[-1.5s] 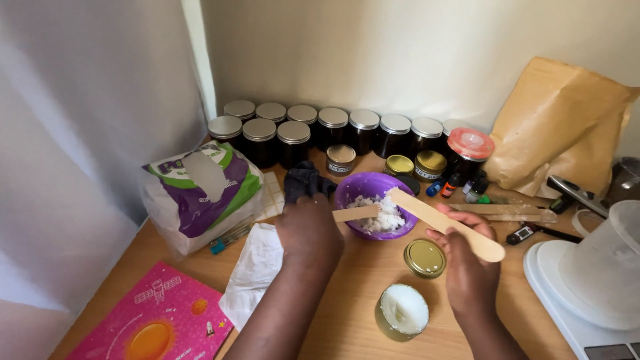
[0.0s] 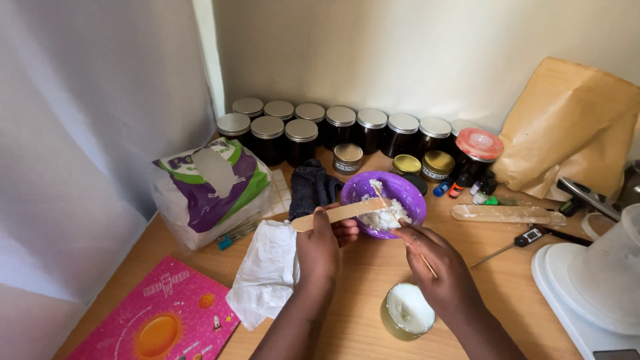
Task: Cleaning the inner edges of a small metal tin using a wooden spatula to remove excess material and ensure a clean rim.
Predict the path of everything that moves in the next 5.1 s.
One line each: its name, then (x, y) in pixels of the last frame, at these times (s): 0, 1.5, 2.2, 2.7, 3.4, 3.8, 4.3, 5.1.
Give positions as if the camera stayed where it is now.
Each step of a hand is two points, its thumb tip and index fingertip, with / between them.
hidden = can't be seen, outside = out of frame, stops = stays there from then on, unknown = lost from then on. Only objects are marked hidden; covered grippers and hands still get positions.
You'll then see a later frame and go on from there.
wooden spatula stick: (340, 213) (341, 214) (343, 215) (342, 210) (338, 209) (371, 218) (362, 216) (351, 211)
wooden spatula stick: (403, 230) (394, 230) (433, 217) (415, 220) (437, 216) (430, 217) (448, 223) (463, 208)
left hand: (319, 211)/(341, 207) (328, 213)/(341, 205) (325, 212)/(343, 207) (325, 214)/(337, 204) (320, 210)/(333, 200) (354, 215)/(372, 210) (345, 209)/(360, 205) (333, 206)/(347, 204)
right hand: (410, 248)/(394, 231) (402, 252)/(388, 234) (445, 223)/(444, 216) (418, 237)/(417, 223) (449, 225)/(448, 215) (443, 219)/(438, 218) (470, 225)/(452, 221) (482, 214)/(475, 202)

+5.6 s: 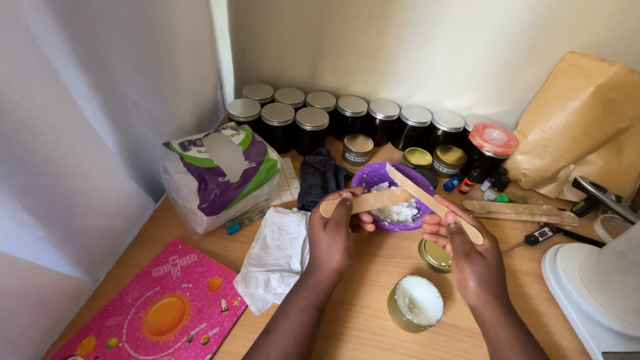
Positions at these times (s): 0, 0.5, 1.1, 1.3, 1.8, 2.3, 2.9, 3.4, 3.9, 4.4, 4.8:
wooden spatula stick: (366, 202) (364, 203) (366, 205) (369, 206) (352, 196) (354, 197) (347, 194) (336, 198) stops
wooden spatula stick: (433, 203) (460, 202) (445, 212) (433, 215) (386, 230) (423, 214) (422, 209) (399, 226) (417, 219) (391, 220) (414, 211)
left hand: (345, 198)/(363, 193) (343, 195)/(360, 196) (344, 196)/(362, 198) (347, 196)/(366, 199) (331, 191)/(348, 190) (330, 192)/(348, 191) (331, 179)/(345, 183) (308, 189)/(322, 200) (296, 194)/(315, 203) (306, 180)/(327, 196) (286, 187)/(316, 198)
right hand: (449, 218)/(437, 200) (488, 209)/(466, 195) (448, 223)/(445, 217) (441, 234)/(432, 223) (398, 260)/(387, 227) (432, 238)/(422, 209) (430, 237)/(423, 207) (412, 254)/(399, 224) (429, 242)/(415, 214) (411, 253)/(392, 223) (425, 242)/(414, 212)

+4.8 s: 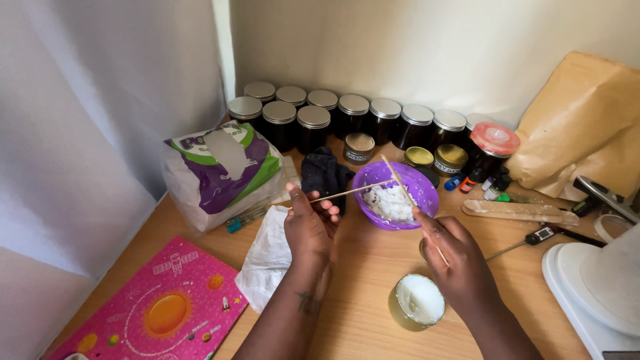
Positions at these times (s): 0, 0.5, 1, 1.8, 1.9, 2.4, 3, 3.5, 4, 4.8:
wooden spatula stick: (342, 194) (374, 200) (374, 200) (355, 190) (362, 192) (377, 199) (366, 198) stops
wooden spatula stick: (415, 209) (418, 207) (437, 204) (451, 204) (462, 200) (458, 209) (482, 211) (502, 233) (526, 250) (501, 273)
left hand: (288, 184)/(317, 195) (354, 189)/(374, 199) (353, 189)/(374, 196) (325, 181)/(349, 183) (329, 183)/(354, 186) (353, 191)/(373, 192) (349, 185)/(348, 197) (370, 222)/(371, 226) (421, 329)/(412, 255) (436, 336)/(423, 277)
right hand: (426, 239)/(415, 209) (432, 235)/(424, 208) (451, 221)/(444, 200) (472, 216)/(464, 197) (489, 209)/(477, 194) (479, 222)/(477, 216) (506, 220)/(501, 214) (585, 223)/(538, 223) (600, 221)/(580, 221) (550, 250)/(545, 248)

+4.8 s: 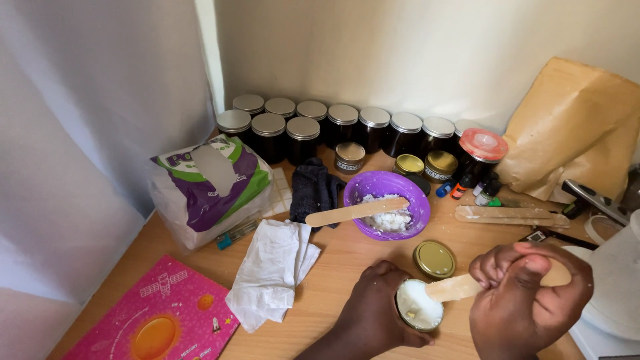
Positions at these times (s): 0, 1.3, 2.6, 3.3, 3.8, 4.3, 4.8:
wooden spatula stick: (492, 280) (472, 268) (498, 277) (473, 282) (464, 269) (490, 281) (467, 294)
left hand: (432, 345)/(418, 285) (429, 341)/(417, 285) (428, 335)/(416, 264) (425, 340)/(424, 285) (427, 346)/(423, 290) (426, 343)/(411, 265) (427, 332)/(423, 290)
right hand: (539, 257)/(534, 253) (536, 243)/(491, 253) (608, 269)/(535, 267) (537, 278)/(487, 280) (544, 220)/(499, 247) (586, 273)/(519, 275) (532, 324)/(487, 302)

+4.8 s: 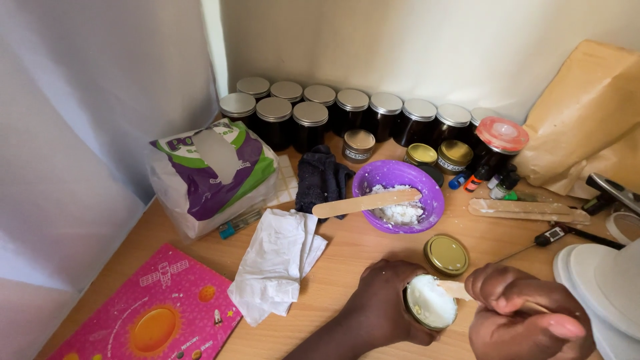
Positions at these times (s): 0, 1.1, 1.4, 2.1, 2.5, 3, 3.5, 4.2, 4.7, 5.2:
wooden spatula stick: (490, 297) (489, 277) (511, 291) (485, 293) (484, 284) (484, 270) (499, 276) (470, 293) (479, 286) (481, 275)
left hand: (439, 332)/(435, 286) (432, 330)/(437, 275) (432, 350)/(422, 253) (429, 337)/(428, 280) (434, 336)/(432, 284) (431, 339)/(433, 286) (422, 338)/(422, 251) (433, 340)/(437, 278) stops
right hand: (569, 335)/(511, 305) (581, 244)/(520, 266) (634, 304)/(543, 291) (565, 337)/(497, 302) (577, 306)/(504, 291) (582, 254)/(511, 262) (605, 260)/(523, 269) (528, 321)/(477, 303) (546, 304)/(491, 289) (561, 271)/(501, 273)

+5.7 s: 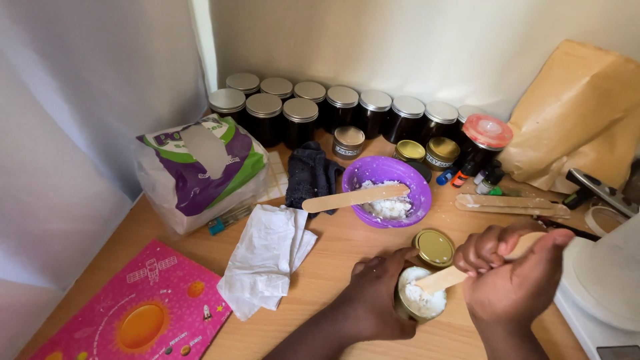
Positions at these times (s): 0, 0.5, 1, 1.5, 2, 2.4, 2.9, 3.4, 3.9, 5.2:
wooden spatula stick: (478, 263) (485, 280) (470, 284) (470, 259) (502, 269) (479, 283) (473, 276) (475, 270) (470, 254) (459, 277)
left hand: (412, 327)/(418, 250) (426, 333)/(423, 271) (424, 335)/(425, 272) (422, 334)/(424, 274) (426, 340)/(411, 245) (420, 333)/(421, 273) (419, 334)/(421, 272) (418, 334)/(420, 272) (419, 336)/(423, 277) (417, 329)/(419, 274)
right hand: (570, 237)/(505, 252) (579, 288)/(500, 288) (547, 314)/(484, 295) (553, 227)/(494, 246) (615, 262)/(532, 262) (557, 315)/(492, 298) (553, 299)/(491, 284) (560, 279)/(493, 276) (553, 221)/(497, 243) (530, 288)/(475, 284)

